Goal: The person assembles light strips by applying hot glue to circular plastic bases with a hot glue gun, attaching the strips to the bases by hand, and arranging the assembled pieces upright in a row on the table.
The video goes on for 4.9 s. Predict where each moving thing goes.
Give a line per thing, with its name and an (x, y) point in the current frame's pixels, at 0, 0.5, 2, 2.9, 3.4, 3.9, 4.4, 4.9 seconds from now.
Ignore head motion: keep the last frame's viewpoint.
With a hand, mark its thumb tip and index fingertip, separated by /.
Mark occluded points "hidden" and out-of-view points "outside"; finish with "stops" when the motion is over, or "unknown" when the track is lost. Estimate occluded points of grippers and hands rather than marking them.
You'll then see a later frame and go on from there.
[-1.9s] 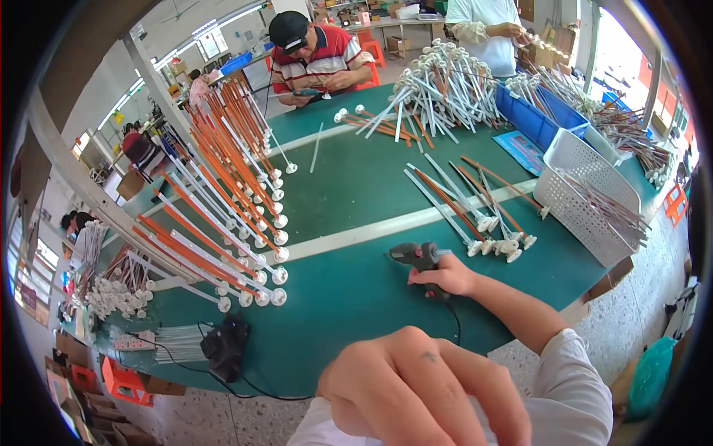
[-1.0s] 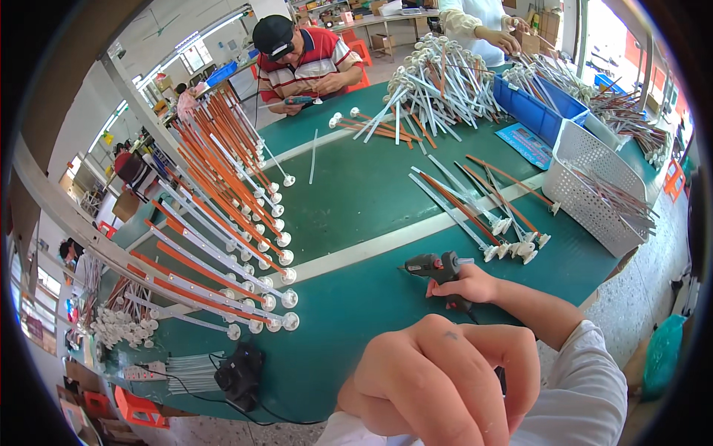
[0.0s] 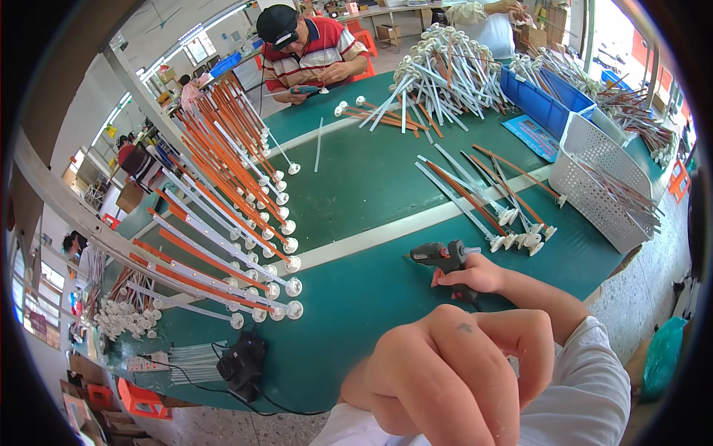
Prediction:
dark gray hot glue gun: (440, 256) (440, 255) (461, 261) (435, 257) stops
left hand: outside outside (479, 246)/(490, 240) outside (558, 353)/(579, 338) (377, 306)/(387, 229) unknown
right hand: (443, 282)/(438, 273) (443, 281)/(437, 272) (443, 280)/(439, 272) (435, 281)/(432, 274) (429, 284)/(424, 273) (431, 284)/(426, 271) (424, 287)/(413, 266) (427, 283)/(417, 270)

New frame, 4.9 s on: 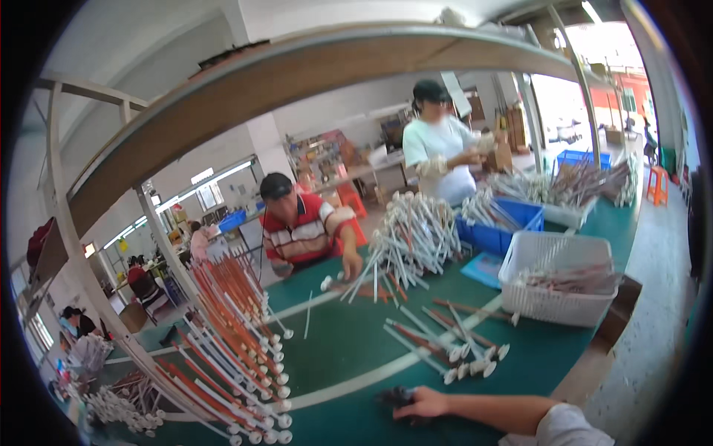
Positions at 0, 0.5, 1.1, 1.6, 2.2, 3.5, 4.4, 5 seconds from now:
dark gray hot glue gun: (397, 398) (412, 370) (426, 386) (439, 361) (423, 375) (415, 410) stops
orange-backed light strip with round base: (423, 341) (423, 341) (423, 341) (409, 336) (325, 358) (332, 365) (342, 365) (342, 365)
right hand: (394, 415)/(387, 407) (418, 391)/(398, 375) (428, 408)/(411, 399) (431, 376)/(431, 365) (423, 392)/(412, 390) (420, 422)/(422, 418) (417, 419)/(423, 415) (416, 418)/(423, 416)

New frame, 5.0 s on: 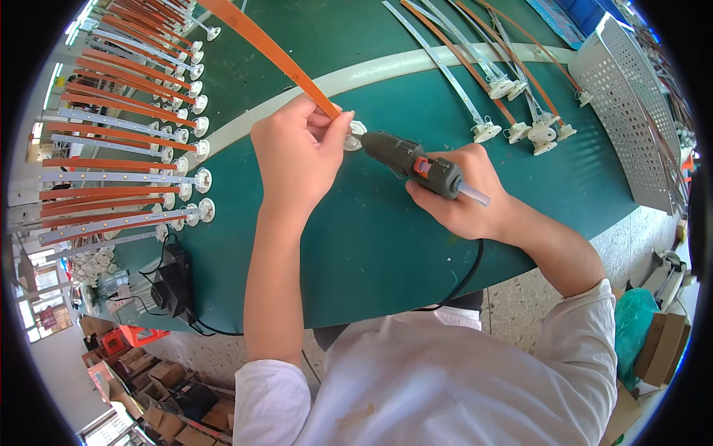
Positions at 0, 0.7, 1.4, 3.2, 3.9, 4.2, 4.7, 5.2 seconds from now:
dark gray hot glue gun: (412, 163) (413, 158) (413, 156) (417, 138) (417, 137) (422, 137) (422, 141) (416, 152)
orange-backed light strip with round base: (278, 58) (268, 51) (257, 40) (237, 54) (239, 43) (260, 35) (299, 42) (319, 74)
left hand: (349, 114)/(340, 112) (350, 114)/(341, 113) (349, 119)/(350, 101) (342, 119)/(344, 104) (342, 118)/(344, 101) (350, 120)/(347, 103) (346, 95)/(335, 94) (352, 94)/(336, 104)
right hand: (419, 189)/(431, 185) (418, 183)/(438, 184) (420, 189)/(416, 164) (422, 171)/(425, 173) (422, 173)/(423, 167) (427, 174)/(427, 164) (427, 177)/(429, 173) (423, 179)/(432, 173)

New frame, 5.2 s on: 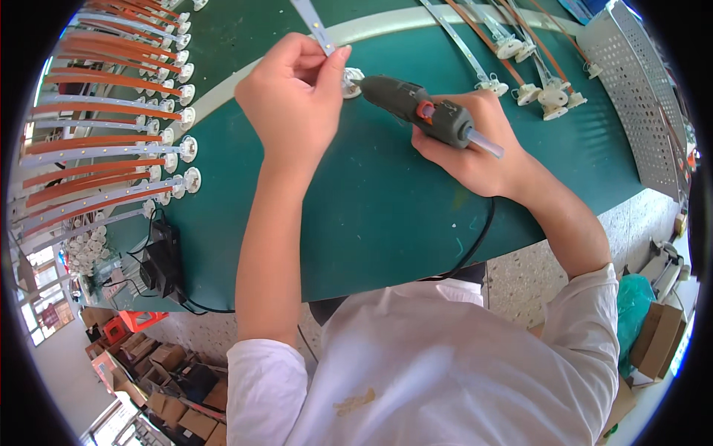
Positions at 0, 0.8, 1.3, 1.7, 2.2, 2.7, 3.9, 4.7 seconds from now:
dark gray hot glue gun: (417, 109) (410, 106) (409, 105) (408, 106) (418, 90) (435, 90) (471, 75) (534, 137)
orange-backed light strip with round base: (309, 16) (289, 8) (296, 14) outside outside (133, 11) outside outside
white light strip with round base: (458, 39) (458, 39) (458, 39) (458, 39) (458, 39) (458, 39) (458, 39) outside
left hand: (347, 47)/(329, 58) (341, 46)/(325, 56) (345, 51)/(330, 60) (343, 50)/(325, 61) (340, 58)/(325, 66) (185, 12)/(179, 24) outside (422, 45)/(393, 7)
right hand: (425, 138)/(434, 133) (421, 138)/(441, 134) (417, 137)/(439, 132) (419, 137)/(441, 132) (426, 127)/(420, 124) (435, 136)/(423, 120) (457, 125)/(444, 94) (505, 200)/(497, 171)

